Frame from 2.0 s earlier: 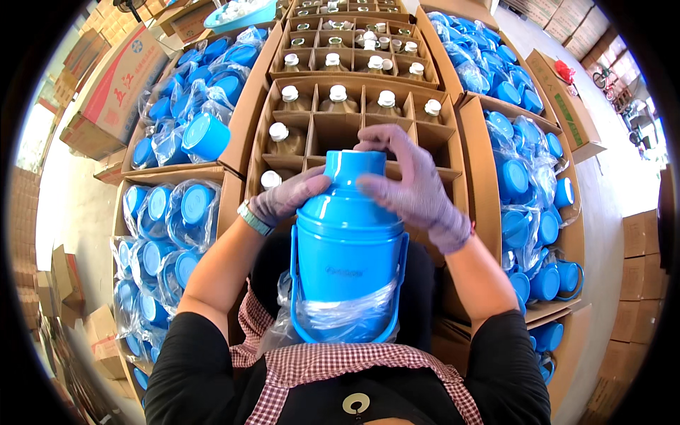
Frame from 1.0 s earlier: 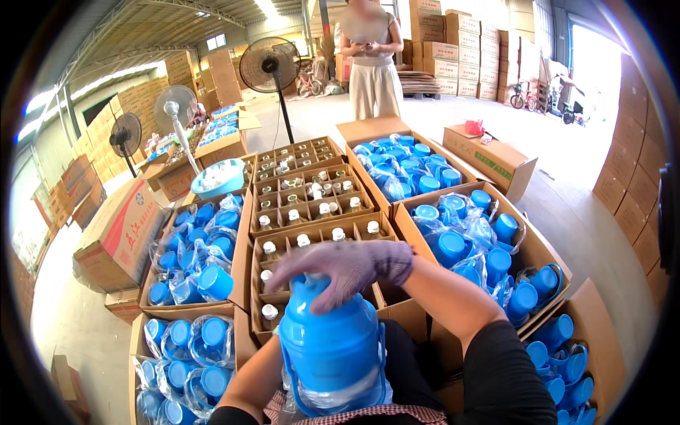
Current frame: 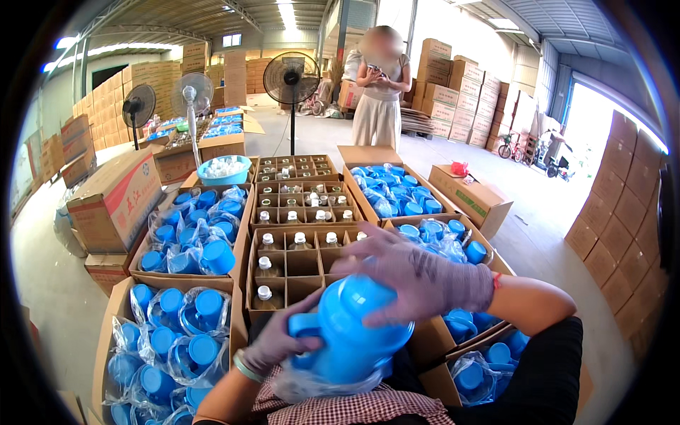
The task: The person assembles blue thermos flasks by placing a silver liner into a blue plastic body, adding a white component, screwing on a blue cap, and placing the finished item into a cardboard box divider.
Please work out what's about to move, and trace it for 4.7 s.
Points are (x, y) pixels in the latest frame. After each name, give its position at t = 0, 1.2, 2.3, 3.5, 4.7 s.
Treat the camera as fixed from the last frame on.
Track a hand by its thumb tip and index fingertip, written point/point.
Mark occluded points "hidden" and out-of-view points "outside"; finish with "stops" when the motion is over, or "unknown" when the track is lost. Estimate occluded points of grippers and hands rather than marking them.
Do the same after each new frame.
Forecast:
blue thermos with white stopper: (348, 335) (355, 328) (345, 336) (317, 285) (319, 289)
left hand: (325, 351)/(331, 294) (338, 344)/(327, 294) (301, 301)/(301, 254) (239, 295)/(262, 278) (254, 308)/(277, 293)
right hand: (366, 302)/(346, 275) (366, 293)/(356, 265) (373, 322)/(359, 292) (391, 312)/(397, 295) (374, 322)/(371, 305)

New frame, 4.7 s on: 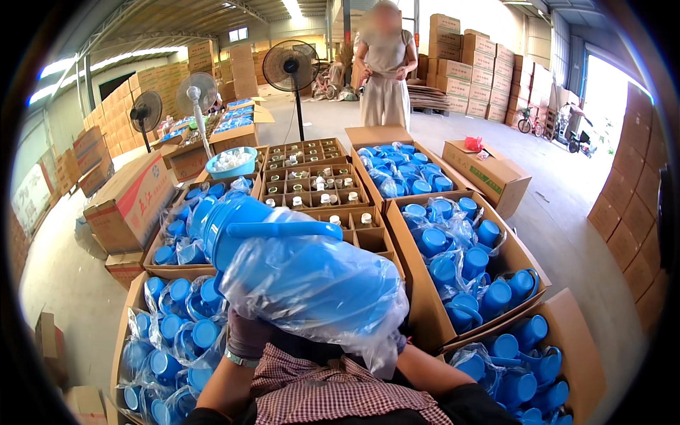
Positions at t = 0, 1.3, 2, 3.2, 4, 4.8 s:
blue thermos with white stopper: (301, 276) (461, 266) (509, 251) (490, 267) stops
blue thermos body in plastic bag: (477, 249) (477, 249) (477, 249) (477, 249) (489, 201) (336, 309)
blue cup-shaped thermos cap: (488, 232) (488, 232) (488, 232) (500, 217) (496, 249) (496, 249)
left hand: (235, 295)/(257, 281) (472, 308)/(490, 300) (445, 338)/(453, 329) (448, 331)/(454, 321) (455, 322)/(458, 315) (318, 315)/(331, 289)
right hand: (358, 310)/(356, 291) (497, 322)/(495, 310) (519, 242)/(523, 228) (498, 222)/(512, 210) (505, 174)/(504, 168) (374, 239)/(365, 241)

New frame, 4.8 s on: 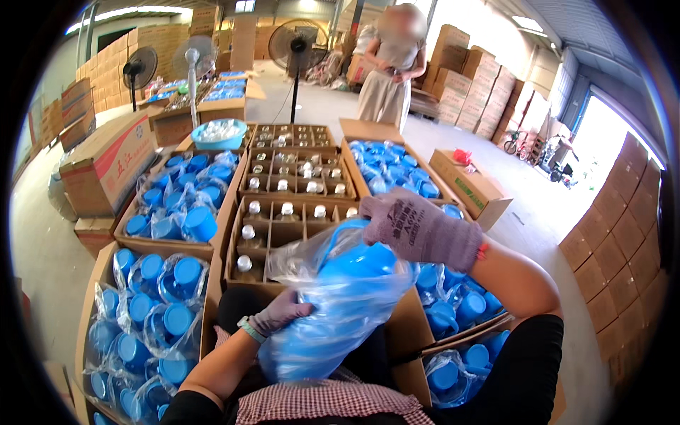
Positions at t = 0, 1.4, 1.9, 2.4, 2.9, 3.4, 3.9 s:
blue thermos body in plastic bag: (335, 308) (322, 266) (311, 268) stops
left hand: (314, 312)/(323, 283) (267, 225)/(280, 227) (285, 254)/(291, 245) (271, 258)/(286, 250) (272, 260)/(289, 251) (285, 272)/(302, 258) (291, 260)/(289, 247)
right hand: (389, 242)/(378, 243) (376, 243)/(371, 230) (343, 266)/(335, 248) (345, 261)/(341, 244) (343, 258)/(338, 250) (344, 262)/(335, 258) (339, 244)/(327, 240)

